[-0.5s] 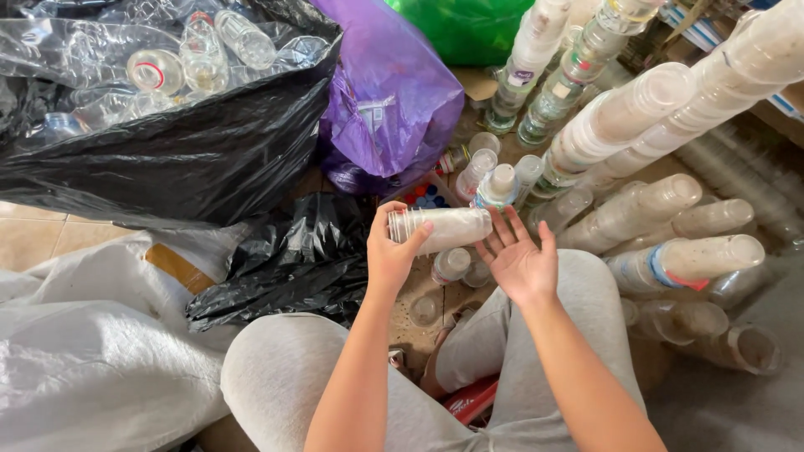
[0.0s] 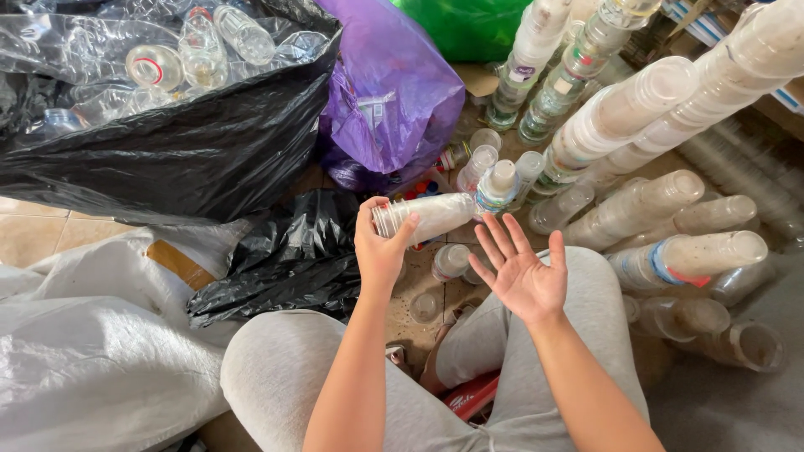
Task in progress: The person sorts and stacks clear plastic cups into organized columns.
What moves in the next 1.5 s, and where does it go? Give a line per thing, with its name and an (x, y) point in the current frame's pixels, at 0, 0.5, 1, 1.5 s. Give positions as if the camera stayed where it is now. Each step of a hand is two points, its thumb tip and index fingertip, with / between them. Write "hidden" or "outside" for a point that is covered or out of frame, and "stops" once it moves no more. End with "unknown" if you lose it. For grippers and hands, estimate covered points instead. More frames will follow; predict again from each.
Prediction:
short stack of clear plastic cups: (425, 217) (421, 214) (424, 215) (457, 237)
left hand: (419, 214)/(389, 202) (414, 213)/(385, 200) (419, 215)/(389, 202) (443, 225)/(426, 212)
right hand: (562, 232)/(510, 212) (526, 238)/(515, 221) (503, 248)/(501, 237) (478, 263)/(506, 223)

